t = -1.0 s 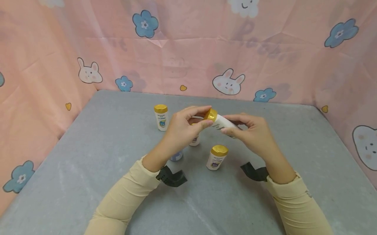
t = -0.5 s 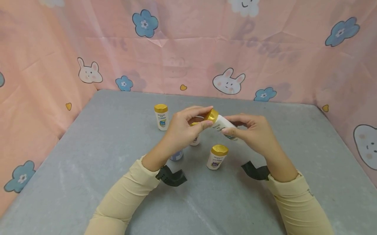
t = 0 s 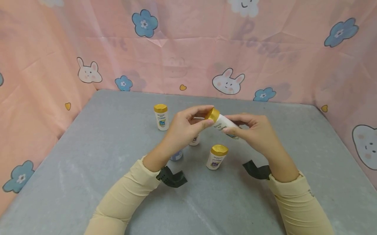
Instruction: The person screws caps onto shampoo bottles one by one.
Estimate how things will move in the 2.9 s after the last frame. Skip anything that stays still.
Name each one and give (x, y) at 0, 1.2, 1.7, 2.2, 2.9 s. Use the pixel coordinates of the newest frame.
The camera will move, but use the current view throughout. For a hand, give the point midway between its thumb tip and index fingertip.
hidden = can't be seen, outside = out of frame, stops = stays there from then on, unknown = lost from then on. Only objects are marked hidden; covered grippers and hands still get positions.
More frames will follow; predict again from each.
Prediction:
white shampoo bottle with yellow cap: (224, 124) (224, 124) (225, 125) (230, 128) (235, 128)
left hand: (219, 115) (218, 115) (219, 116) (223, 118) (241, 120)
right hand: (227, 125) (227, 124) (228, 124) (232, 125) (241, 127)

